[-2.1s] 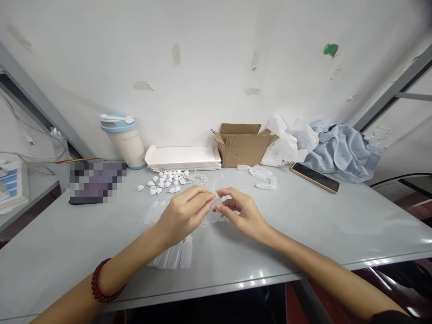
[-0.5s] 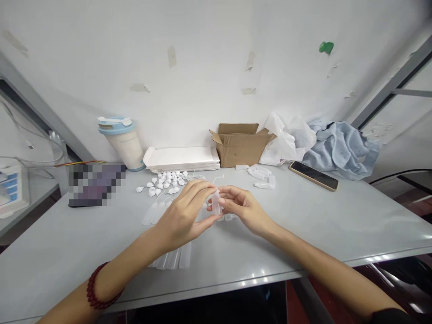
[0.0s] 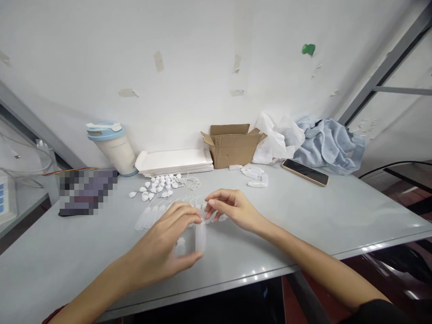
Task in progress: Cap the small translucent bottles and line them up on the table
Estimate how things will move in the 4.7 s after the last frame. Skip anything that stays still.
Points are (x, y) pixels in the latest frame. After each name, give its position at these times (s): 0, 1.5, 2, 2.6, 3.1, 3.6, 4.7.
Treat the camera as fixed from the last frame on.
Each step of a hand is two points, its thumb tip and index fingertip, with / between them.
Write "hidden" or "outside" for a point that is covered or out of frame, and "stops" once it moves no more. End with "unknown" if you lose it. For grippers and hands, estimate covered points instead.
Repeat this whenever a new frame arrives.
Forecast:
small translucent bottle: (200, 238) (187, 256) stops
small translucent bottle: (256, 184) (256, 184) (256, 184) (252, 186) (240, 180) (218, 187) (204, 211)
white cap with thin curved nozzle: (200, 221) (190, 239) stops
white cap with thin curved nozzle: hidden hidden hidden hidden (180, 172) (176, 163) (207, 200)
left hand: (199, 246)/(204, 225) (190, 220)/(194, 212) (190, 193)/(196, 193) (187, 194)/(197, 194) (177, 176)/(185, 167) (180, 178)/(181, 160) (201, 208)/(208, 205)
right hand: (208, 201)/(206, 205) (229, 177)/(226, 181) (262, 177)/(254, 178) (263, 186)/(253, 186) (240, 183)/(234, 179) (225, 190)/(220, 185) (220, 222)/(209, 211)

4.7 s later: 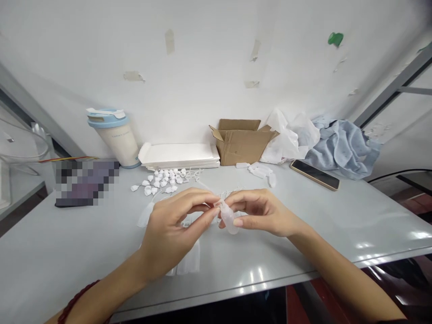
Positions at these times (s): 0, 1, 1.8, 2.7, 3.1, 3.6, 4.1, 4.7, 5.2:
small translucent bottle: (229, 219) (223, 211) (220, 201) (217, 205) (217, 205) (222, 215) (213, 261) (205, 265) (205, 260)
white cap with thin curved nozzle: (221, 202) (219, 199) (219, 193) (214, 199) (219, 201) (223, 199) hidden hidden (204, 242)
left hand: (214, 209)/(223, 207) (211, 206)/(223, 202) (208, 202)/(220, 201) (214, 200)/(216, 204) (214, 207)/(215, 202) (221, 224)/(229, 201) (211, 283)/(215, 257) (202, 289)/(203, 260) (214, 263)/(208, 239)
right hand: (235, 226)/(221, 213) (227, 217)/(215, 193) (225, 206)/(220, 193) (220, 213)/(218, 198) (219, 214)/(216, 205) (223, 214)/(215, 206) (240, 185)/(237, 190) (232, 194)/(232, 199) (234, 191)/(233, 196)

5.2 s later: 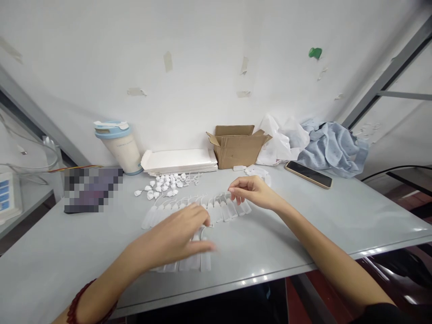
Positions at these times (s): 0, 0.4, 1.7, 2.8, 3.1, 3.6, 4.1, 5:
small translucent bottle: hidden hidden (253, 173) (213, 213) (213, 209) (214, 208) (215, 204) (216, 199)
white cap with thin curved nozzle: hidden hidden (183, 171) (204, 192) (211, 200) (213, 197) (214, 197) (214, 193)
left hand: (213, 258)/(208, 236) (181, 187)/(186, 187) (183, 175)/(187, 168) (203, 194)/(203, 196) (207, 200)/(210, 202) (206, 201)/(215, 198) stops
right hand: (230, 191)/(230, 196) (244, 177)/(240, 179) (257, 177)/(253, 173) (216, 218)/(212, 209) (215, 213)/(210, 205) (216, 209)/(209, 203) (217, 209)/(210, 197) (219, 204)/(214, 194)

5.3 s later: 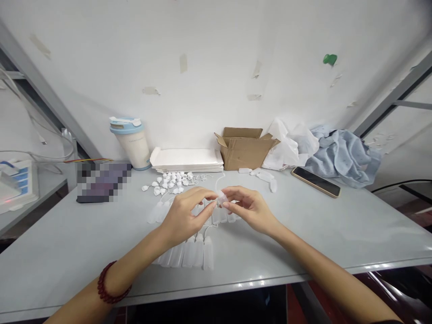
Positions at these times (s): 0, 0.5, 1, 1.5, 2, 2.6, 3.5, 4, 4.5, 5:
small translucent bottle: (222, 200) (220, 205) (222, 228) (218, 254) stops
small translucent bottle: (273, 185) (273, 185) (273, 185) (273, 185) (273, 185) (273, 185) (273, 185) (273, 185) (271, 185) (267, 177)
white cap with thin curved nozzle: (221, 194) (220, 195) (223, 210) hidden hidden (216, 239) stops
white cap with thin curved nozzle: hidden hidden hidden hidden hidden hidden hidden (194, 177) (193, 167) (189, 175)
left hand: (213, 202)/(220, 201) (223, 215)/(222, 195) (222, 240)/(222, 221) (220, 278)/(212, 247) (220, 270)/(209, 246) (227, 256)/(213, 237) (190, 186)/(196, 185) (190, 183)/(198, 180) (185, 177)/(193, 169) (184, 179)/(192, 176)
right hand: (224, 205)/(219, 195) (222, 208)/(221, 197) (225, 209)/(230, 211) (230, 191)/(235, 199) (231, 191)/(234, 199) (232, 190)/(235, 197) (252, 181)/(249, 172) (271, 176)/(266, 169) (276, 187)/(266, 184) (263, 179)/(261, 176)

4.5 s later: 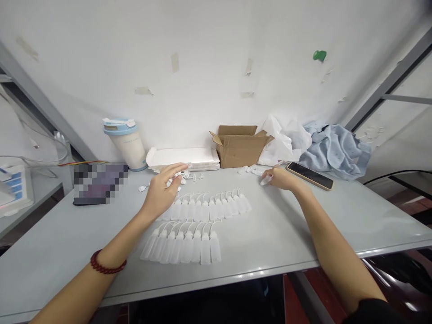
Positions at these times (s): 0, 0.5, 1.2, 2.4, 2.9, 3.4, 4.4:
small translucent bottle: (266, 180) (261, 173) (225, 191) (222, 196) (219, 199) (218, 197) (221, 203)
white cap with thin curved nozzle: (189, 166) (186, 174) (212, 187) (219, 190) (218, 192) (216, 191) (222, 192)
left hand: (181, 175)/(190, 168) (181, 178)/(188, 175) (204, 196)/(214, 190) (208, 205)/(223, 195) (207, 205)/(223, 196) (205, 201)/(220, 195) (223, 216)/(228, 196)
right hand: (272, 182)/(263, 180) (259, 175)/(257, 173) (224, 196)/(221, 191) (222, 201)/(217, 189) (221, 203)/(214, 189) (221, 204)/(218, 190) (215, 206)/(223, 198)

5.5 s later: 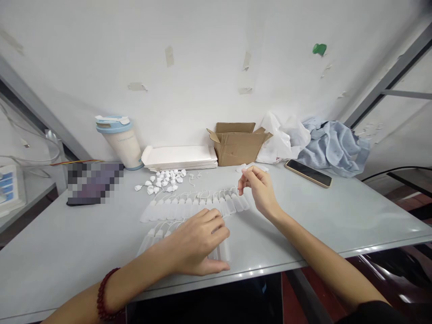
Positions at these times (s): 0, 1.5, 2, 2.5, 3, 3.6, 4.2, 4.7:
small translucent bottle: hidden hidden (259, 170) (261, 170) (247, 169) (213, 197) stops
white cap with thin curved nozzle: hidden hidden (202, 191) (195, 180) (194, 183) (204, 190) (210, 195) (209, 194)
left hand: (230, 266)/(224, 244) (195, 198)/(201, 197) (197, 197)/(206, 195) (195, 184)/(196, 183) (194, 183)/(191, 177) (206, 190)/(204, 189) (208, 198)/(210, 195) (210, 198)/(210, 198)
right hand: (243, 169)/(246, 182) (250, 163)/(251, 170) (258, 170)/(254, 167) (261, 172)/(257, 169) (246, 172)/(248, 173) (217, 204)/(214, 195) stops

